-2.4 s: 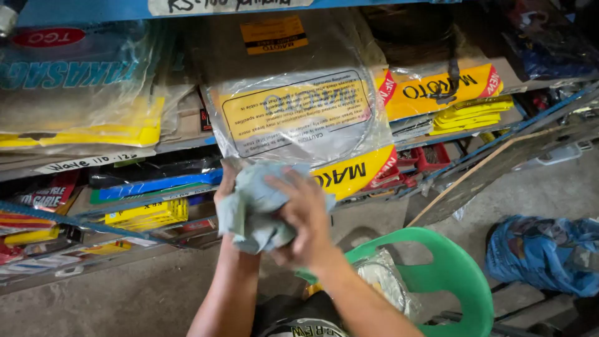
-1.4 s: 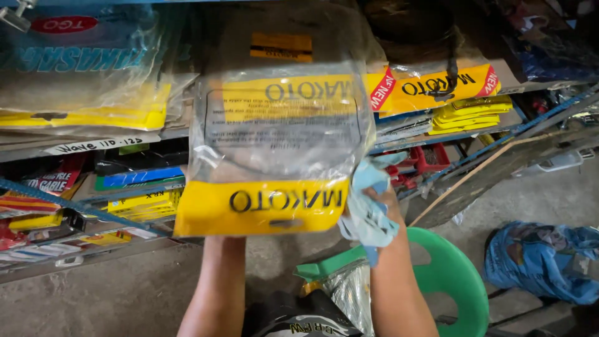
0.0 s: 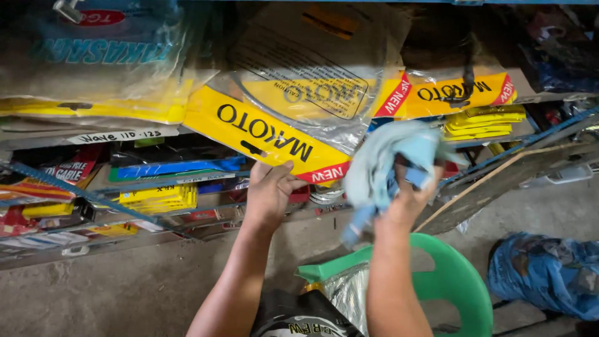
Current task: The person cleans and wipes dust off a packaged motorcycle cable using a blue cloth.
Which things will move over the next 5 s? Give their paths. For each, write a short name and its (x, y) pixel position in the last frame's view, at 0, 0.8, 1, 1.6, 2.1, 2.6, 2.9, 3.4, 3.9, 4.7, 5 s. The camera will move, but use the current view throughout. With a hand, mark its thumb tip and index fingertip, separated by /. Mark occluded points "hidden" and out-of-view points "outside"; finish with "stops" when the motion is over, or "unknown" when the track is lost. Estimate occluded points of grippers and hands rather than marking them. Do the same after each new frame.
light blue cloth: (388, 170) (332, 142) (299, 151) (340, 124) (354, 161) (345, 192) (369, 208) (374, 163) (367, 197) (357, 252) (350, 264)
Makoto cable packet with orange sticker: (295, 98) (294, 87) (290, 84) (290, 89) (288, 92) (288, 95) (311, 106) (351, 139) (423, 210) (331, 147) (314, 168)
left hand: (285, 163)/(282, 146) (270, 159)/(296, 140) (265, 169)/(291, 154) (272, 159)/(295, 145) (263, 157)/(266, 145) (258, 172)/(235, 153) (277, 164)/(295, 137) (320, 190)/(327, 177) (347, 235)/(339, 214) (253, 218)/(254, 207) (257, 226)/(252, 216)
right hand: (377, 168)/(405, 148) (321, 159)/(325, 136) (284, 196)/(284, 156) (330, 144)/(337, 113) (357, 162)/(364, 148) (338, 167)/(342, 156) (387, 178)/(359, 136) (376, 165)/(355, 152) (366, 171)/(354, 172) (366, 202)/(359, 215) (362, 212)/(354, 219)

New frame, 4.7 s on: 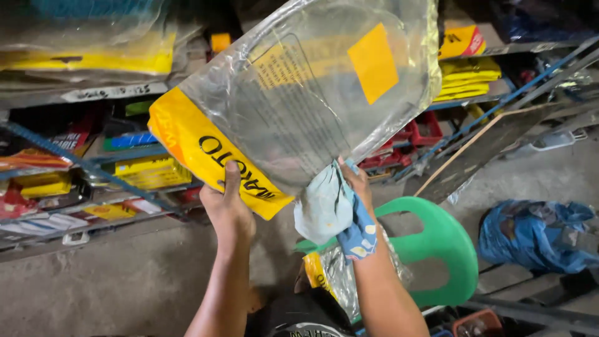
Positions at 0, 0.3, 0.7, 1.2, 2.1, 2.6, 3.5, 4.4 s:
light blue cloth: (335, 208) (329, 220) (353, 202) (358, 130) (277, 93) (289, 79) (232, 88) (326, 88)
Makoto cable packet with orange sticker: (304, 103) (290, 124) (280, 125) (276, 135) (273, 107) (267, 107) (277, 109) (260, 116)
left hand: (230, 166)/(232, 159) (235, 174)/(230, 166) (241, 176)/(226, 161) (207, 162)/(207, 155) (204, 119)/(205, 125) (199, 111)/(206, 122) (189, 114)/(203, 109) (168, 112)/(177, 99)
right hand: (342, 160)/(336, 173) (339, 170)/(332, 177) (376, 161)/(363, 160) (377, 116)/(379, 105) (280, 127)/(261, 84) (274, 123)/(258, 81) (214, 141)/(191, 89) (309, 104)/(315, 71)

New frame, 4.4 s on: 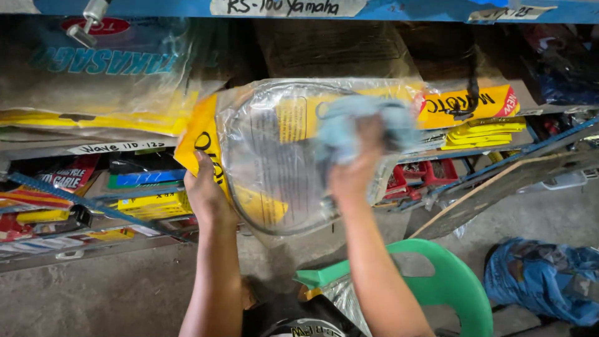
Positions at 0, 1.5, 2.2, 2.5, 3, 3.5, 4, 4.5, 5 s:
light blue cloth: (360, 133) (407, 153) (329, 111) (381, 95) (345, 104) (324, 101) (265, 115) (275, 101) (381, 149)
Makoto cable packet with orange sticker: (290, 154) (312, 211) (324, 190) (313, 192) (325, 194) (327, 187) (317, 176) (316, 174) (292, 166)
left hand: (199, 150)/(206, 134) (299, 166)/(290, 144) (275, 138)/(263, 125) (267, 136)/(254, 125) (267, 137)/(252, 123) (263, 131)/(264, 124) (237, 130)/(243, 125) (226, 129)/(245, 121) (214, 137)/(232, 118)
right hand: (341, 145)/(351, 116) (418, 157)/(434, 147) (300, 152)/(313, 116) (348, 114)/(368, 98) (318, 132)/(333, 107) (301, 156)/(299, 126) (264, 168)/(252, 136) (273, 145)/(265, 114) (375, 147)/(391, 136)

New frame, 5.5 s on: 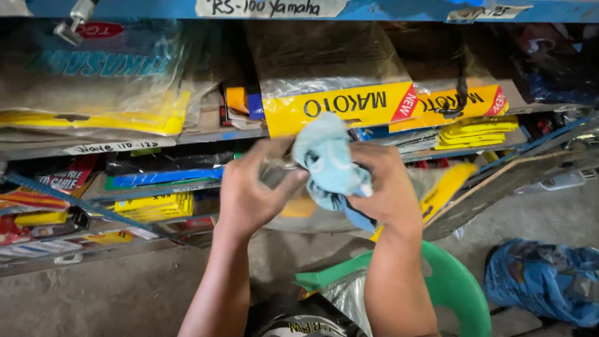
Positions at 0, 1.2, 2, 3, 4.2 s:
light blue cloth: (329, 167) (375, 108) (284, 130) (366, 152) (425, 217)
Makoto cable packet with orange sticker: (346, 197) (330, 156) (341, 150) (320, 142) (332, 183)
left hand: (301, 167)/(279, 140) (230, 119)/(236, 117) (241, 123)/(239, 117) (228, 113)/(234, 114) (226, 148)/(227, 145)
right hand: (348, 183)/(351, 147) (330, 136)/(350, 105) (301, 139)/(302, 112) (376, 146)/(397, 137) (405, 179)/(406, 184)

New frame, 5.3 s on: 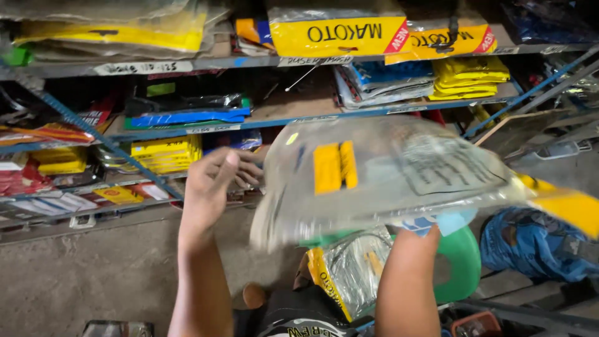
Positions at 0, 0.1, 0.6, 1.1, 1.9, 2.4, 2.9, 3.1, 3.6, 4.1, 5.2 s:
light blue cloth: (426, 213) (432, 210) (442, 202) (469, 208) (380, 174) (291, 183) (300, 151) (322, 160) (325, 158) (310, 168) (416, 192)
Makoto cable packet with orange sticker: (398, 178) (411, 154) (451, 142) (466, 186) (370, 147) (295, 72) (311, 57) (309, 65) (300, 63) (293, 66) (302, 120)
left hand: (237, 157)/(254, 160) (229, 152)/(246, 154) (291, 181)/(301, 173) (388, 204)/(392, 179) (316, 134)/(322, 113) (250, 134)/(243, 108) (251, 94)/(236, 49) (237, 95)/(240, 84) (248, 113)/(252, 114) (225, 97)/(236, 104) (406, 193)/(407, 182)
right hand: (424, 161)/(431, 155) (423, 168)/(429, 162) (428, 199)/(434, 195) (469, 219)/(477, 215) (391, 200)/(402, 199) (300, 157)/(299, 105) (315, 120)/(335, 58) (333, 132)/(334, 83) (326, 124)/(333, 98) (317, 115)/(309, 98) (433, 208)/(432, 186)

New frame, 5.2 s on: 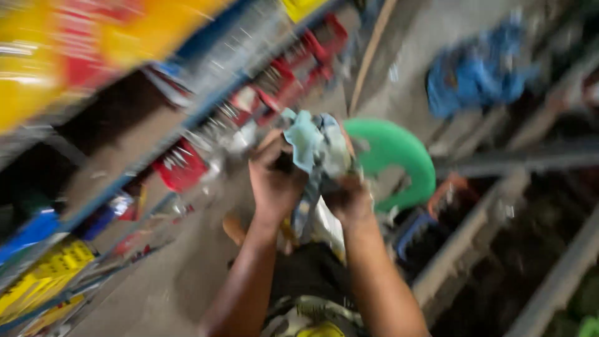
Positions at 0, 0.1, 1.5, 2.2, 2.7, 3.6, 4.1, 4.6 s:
light blue cloth: (316, 150) (332, 164) (332, 150) (349, 197) (386, 242) (79, 305) (87, 271) (113, 245)
Makoto cable packet with handwriting: (329, 220) (329, 220) (319, 119) (312, 152) (318, 173) (254, 231) (248, 237) (248, 224)
left hand: (306, 158)/(296, 149) (322, 156)/(329, 138) (311, 122)/(303, 110) (285, 152)/(285, 153) (259, 225)/(261, 218) (165, 301)/(158, 288) (141, 311)/(135, 286) (146, 310)/(145, 290)
right hand: (339, 166)/(337, 121) (360, 173)/(348, 136) (339, 139)/(343, 140) (354, 176)/(348, 178) (390, 211)/(384, 210) outside (93, 321)/(35, 309) (139, 284)/(101, 262)

